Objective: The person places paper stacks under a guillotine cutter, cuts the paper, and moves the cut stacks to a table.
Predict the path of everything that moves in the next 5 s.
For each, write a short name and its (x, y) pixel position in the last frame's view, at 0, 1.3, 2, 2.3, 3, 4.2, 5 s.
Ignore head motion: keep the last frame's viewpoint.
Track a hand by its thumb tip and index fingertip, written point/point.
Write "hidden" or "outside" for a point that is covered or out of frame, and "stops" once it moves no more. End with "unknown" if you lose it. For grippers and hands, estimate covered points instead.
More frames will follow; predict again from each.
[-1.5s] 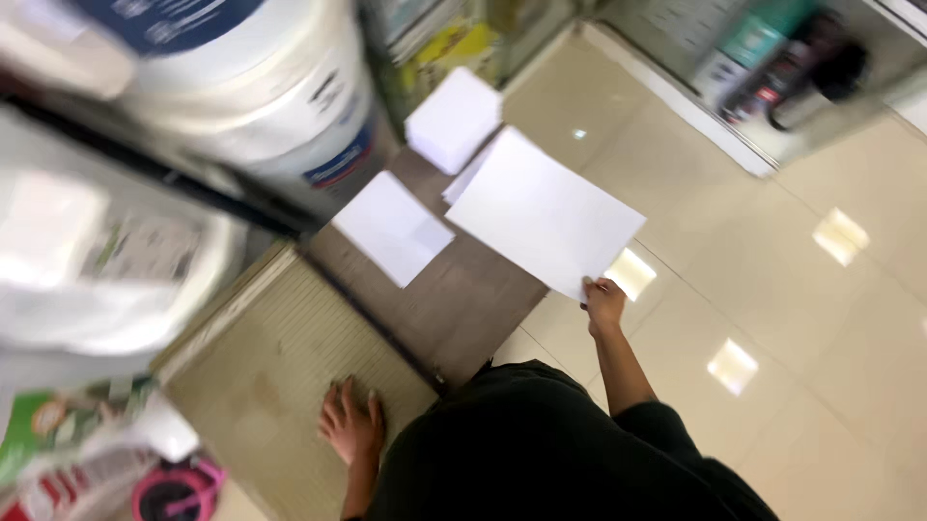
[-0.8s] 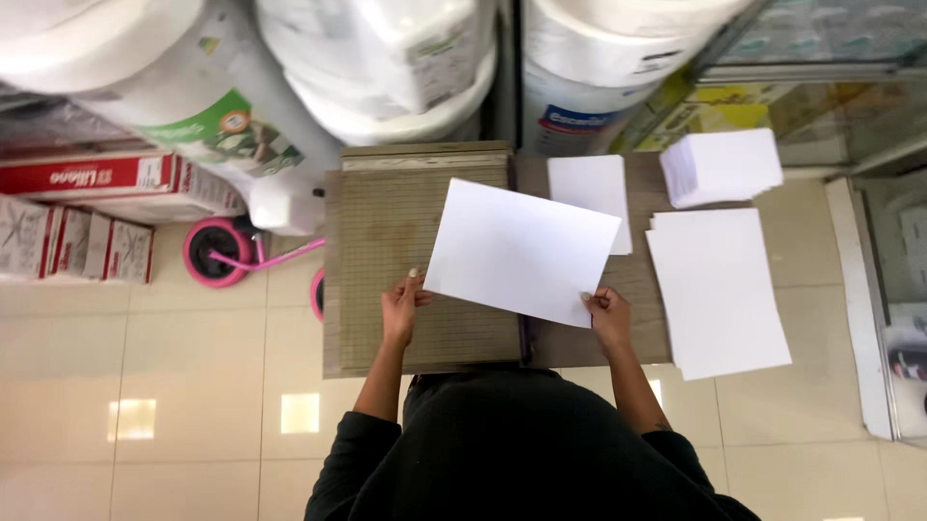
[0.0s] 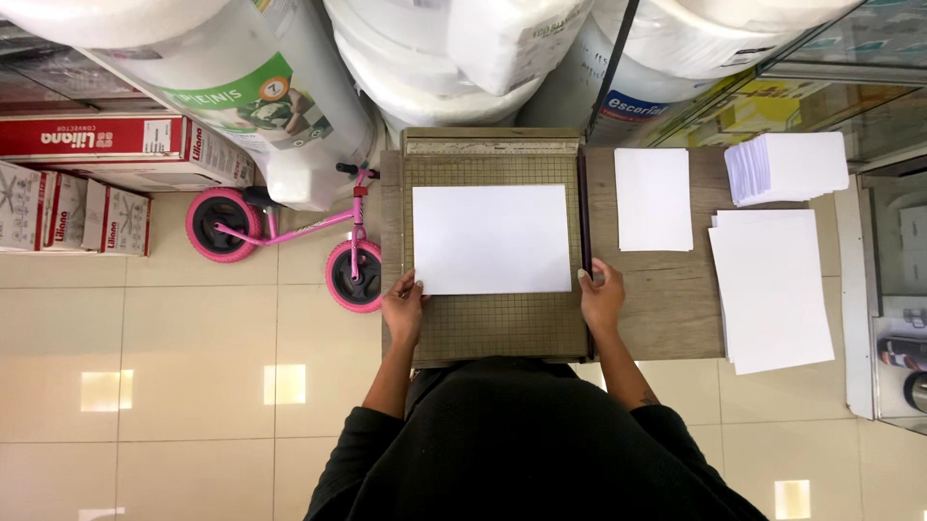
guillotine cutter's black blade arm: (614, 58) (614, 58) (614, 58) (614, 58) outside (645, 291) (632, 300)
white paper sheet: (491, 239) (578, 209) (580, 209) (583, 208) (584, 202) (584, 211) (582, 217)
left hand: (421, 281)/(414, 268) (517, 254)/(517, 216) (519, 253)/(519, 217) (519, 251)/(520, 214) (522, 248)/(523, 204) (533, 256)/(525, 215) (529, 261)/(523, 222)
right hand: (582, 270)/(595, 258) (652, 250)/(655, 246) (653, 248)/(657, 245) (666, 211)/(675, 211) outside (657, 410)/(677, 407) (640, 429)/(658, 419)

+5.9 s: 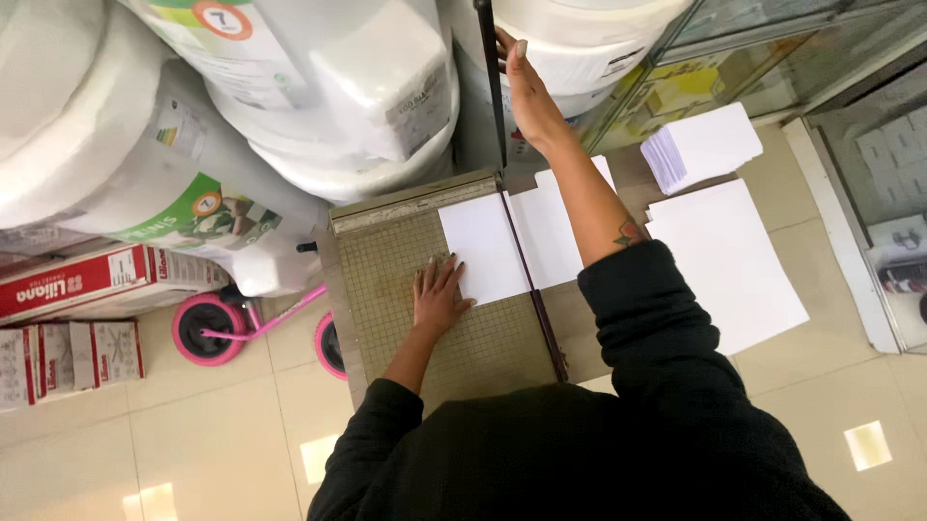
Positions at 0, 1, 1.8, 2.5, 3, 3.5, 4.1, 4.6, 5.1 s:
guillotine cutter's black blade arm: (494, 75) (465, 74) stops
white paper sheet: (485, 249) (553, 226) (564, 207) (580, 209) stops
white paper sheet: (731, 263) (731, 263) (731, 263) (715, 263) (721, 277) (724, 270) (721, 286) (685, 277) (534, 265)
left hand: (475, 300)/(463, 263) (548, 275)/(524, 236) (579, 223)/(536, 203) (583, 281)/(585, 272) (588, 307)/(596, 299) (586, 306)/(592, 299) (587, 307)/(589, 300) (598, 239)/(607, 243) (456, 283)/(450, 277)
right hand: (522, 48)/(488, 25) (577, 235)/(584, 224) (579, 219)/(598, 191) (728, 318)/(775, 334) (742, 345)/(757, 352) (748, 349)/(769, 353) (741, 357)/(743, 356) (730, 344)/(730, 338) (616, 292)/(622, 277)

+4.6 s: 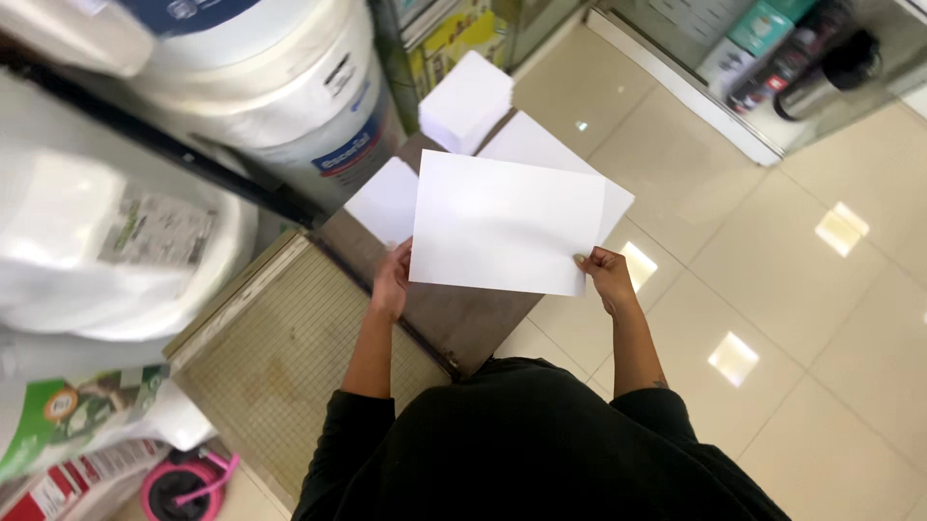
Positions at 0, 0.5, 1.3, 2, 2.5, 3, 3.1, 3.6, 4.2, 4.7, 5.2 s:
guillotine cutter's black blade arm: (138, 133) (138, 133) (138, 133) (138, 133) (138, 133) (138, 133) (138, 133) (138, 133) (138, 133) (90, 120) (221, 242)
white paper sheet: (507, 224) (379, 285) (325, 342) (356, 277) (367, 268) (354, 275) stops
left hand: (394, 243)/(417, 237) (304, 351)/(299, 347) (256, 423)/(252, 414) (281, 370)/(262, 357) (320, 365)/(291, 334) (321, 365)/(292, 337) (321, 365)/(293, 337) (314, 360)/(286, 333) (312, 362)/(278, 331) (311, 361)/(278, 331) (316, 363)/(285, 333)
right hand: (575, 259)/(573, 254) (448, 275)/(447, 258) (391, 316)/(401, 296) (421, 254)/(421, 246) (425, 237)/(426, 231) (429, 232)/(429, 225) (429, 231)/(429, 223) (399, 209)/(398, 203) (33, 79)/outside outside (128, 275)/(69, 249)

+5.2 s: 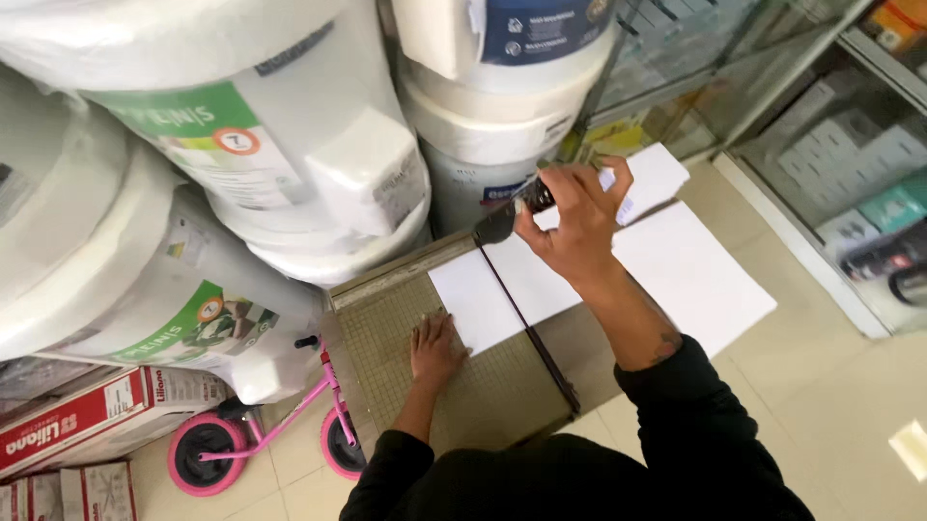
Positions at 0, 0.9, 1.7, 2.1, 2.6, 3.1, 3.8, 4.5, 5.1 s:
guillotine cutter's black blade arm: (524, 207) (552, 345) (510, 254) (461, 136) (445, 128) (441, 149) stops
white paper sheet: (507, 289) (484, 303) (478, 307) (479, 306) (479, 304) (505, 305) (527, 277) (542, 266) (539, 263)
left hand: (469, 352)/(450, 317) (478, 356)/(456, 321) (471, 356)/(450, 321) (474, 358)/(453, 320) (481, 353)/(459, 318) (503, 341)/(483, 306) (551, 283)/(503, 276) (543, 277)/(502, 278) (545, 278)/(508, 269)
right hand: (521, 196)/(538, 159) (618, 466)/(633, 463) (527, 256)/(524, 213) (475, 133)/(445, 124) (464, 145)/(461, 152) (520, 289)/(523, 275) (558, 254)/(575, 237) (582, 319)/(570, 263) (582, 292)/(572, 266)

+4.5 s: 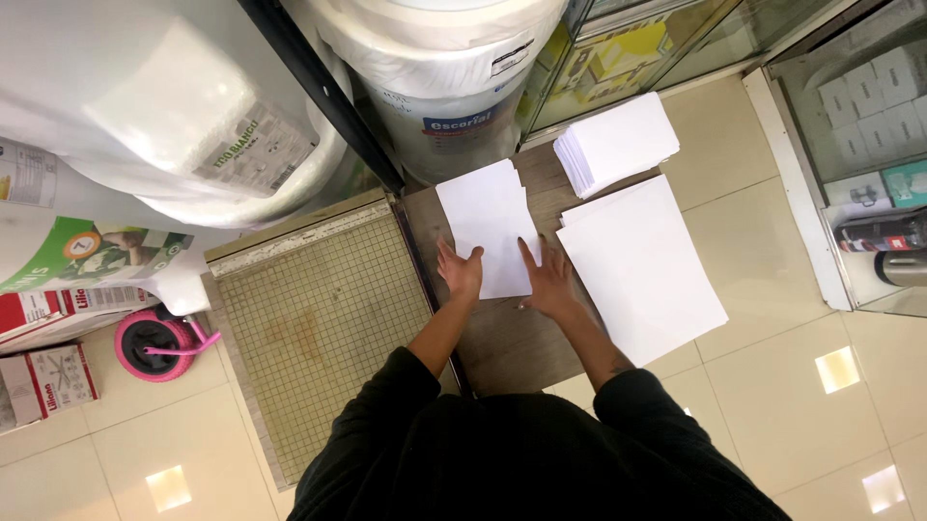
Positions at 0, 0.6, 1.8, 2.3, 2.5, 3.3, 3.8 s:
white paper sheet: (643, 272) (643, 272) (648, 267) (655, 280) (660, 298) (431, 310) (324, 347)
left hand: (484, 249)/(439, 239) (488, 249)/(448, 228) (489, 316)/(495, 297) (462, 340)/(467, 322) (447, 349)/(452, 329) (280, 384)/(311, 369) (247, 409)/(260, 393)
right hand: (521, 303)/(519, 236) (529, 269)/(524, 235) (653, 354)/(657, 358) (666, 375)/(668, 374) (655, 383)/(656, 378) (501, 366)/(501, 358) (466, 350)/(471, 337)

